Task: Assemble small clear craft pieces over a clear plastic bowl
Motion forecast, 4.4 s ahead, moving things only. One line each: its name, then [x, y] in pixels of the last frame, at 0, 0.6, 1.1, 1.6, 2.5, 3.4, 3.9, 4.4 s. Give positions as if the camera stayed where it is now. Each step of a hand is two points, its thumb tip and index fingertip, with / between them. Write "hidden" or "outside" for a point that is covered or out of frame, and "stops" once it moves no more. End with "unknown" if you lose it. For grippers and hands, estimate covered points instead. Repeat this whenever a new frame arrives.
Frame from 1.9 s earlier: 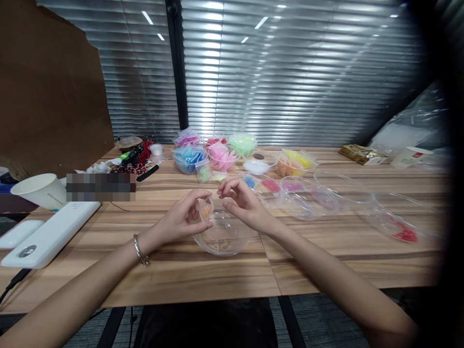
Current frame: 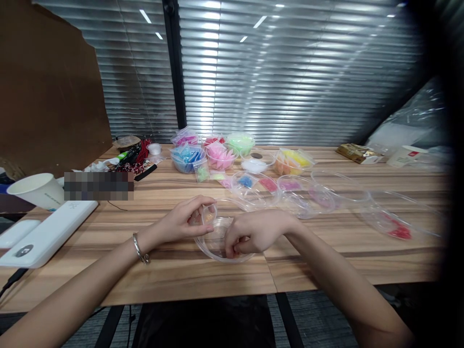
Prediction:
right hand: [241, 251]/[231, 262] [245, 262]/[235, 263] [242, 262]/[232, 263] [244, 261]/[231, 262] [242, 268]/[233, 266] stops

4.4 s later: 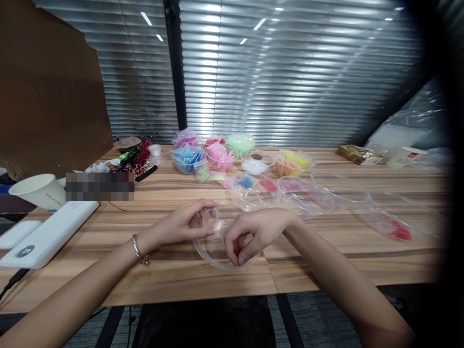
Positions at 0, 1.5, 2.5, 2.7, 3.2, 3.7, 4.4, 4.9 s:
right hand: [243, 267]/[236, 266] [244, 266]/[238, 264] [242, 266]/[236, 266] [239, 261]/[231, 261] [228, 240]/[222, 229] [219, 204]/[221, 196] [217, 205]/[218, 201] [217, 206]/[214, 202]

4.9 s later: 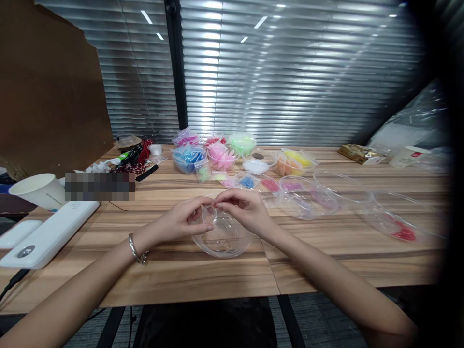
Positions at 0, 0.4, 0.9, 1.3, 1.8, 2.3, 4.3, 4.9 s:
right hand: [219, 206]/[215, 203] [219, 207]/[212, 202] [220, 211]/[212, 200] [219, 210]/[211, 198] [219, 212]/[208, 201] [218, 215]/[209, 200] [230, 239]/[227, 254] [237, 250]/[233, 259]

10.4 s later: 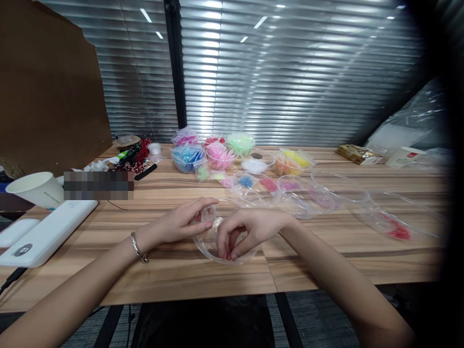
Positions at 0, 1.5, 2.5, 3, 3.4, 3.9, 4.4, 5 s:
left hand: [210, 224]/[217, 204] [208, 225]/[217, 204] [209, 228]/[213, 198] [209, 222]/[211, 192] [211, 224]/[215, 197] [211, 225]/[216, 198] stops
right hand: [235, 262]/[223, 257] [231, 264]/[223, 256] [212, 212]/[208, 209] [227, 219]/[222, 231] [235, 237]/[230, 247] [237, 244]/[229, 256] [237, 248]/[228, 259] [239, 249]/[229, 259]

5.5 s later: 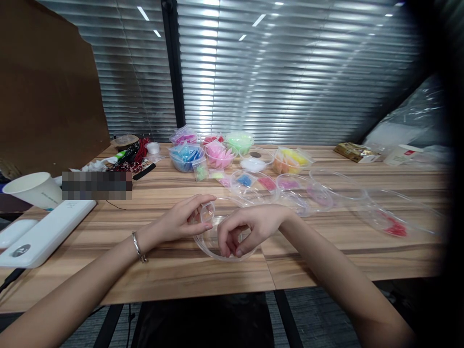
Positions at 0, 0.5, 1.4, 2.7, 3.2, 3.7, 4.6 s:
small clear cup of orange beads: [207, 212] [206, 212] [205, 220] [176, 172] [181, 181] [181, 181] [186, 176]
clear plastic bowl: [225, 233] [225, 233] [225, 233] [222, 223] [219, 235] [205, 217] [203, 232]
left hand: [210, 224]/[214, 200] [209, 224]/[214, 201] [209, 235]/[212, 211] [173, 171]/[165, 166] [182, 182]/[179, 178] [187, 189]/[183, 179] [190, 191]/[184, 169]
right hand: [238, 258]/[225, 256] [240, 259]/[231, 258] [213, 214]/[212, 208] [230, 195]/[219, 202] [226, 199]/[215, 204] [228, 193]/[214, 193] [210, 225]/[211, 227]

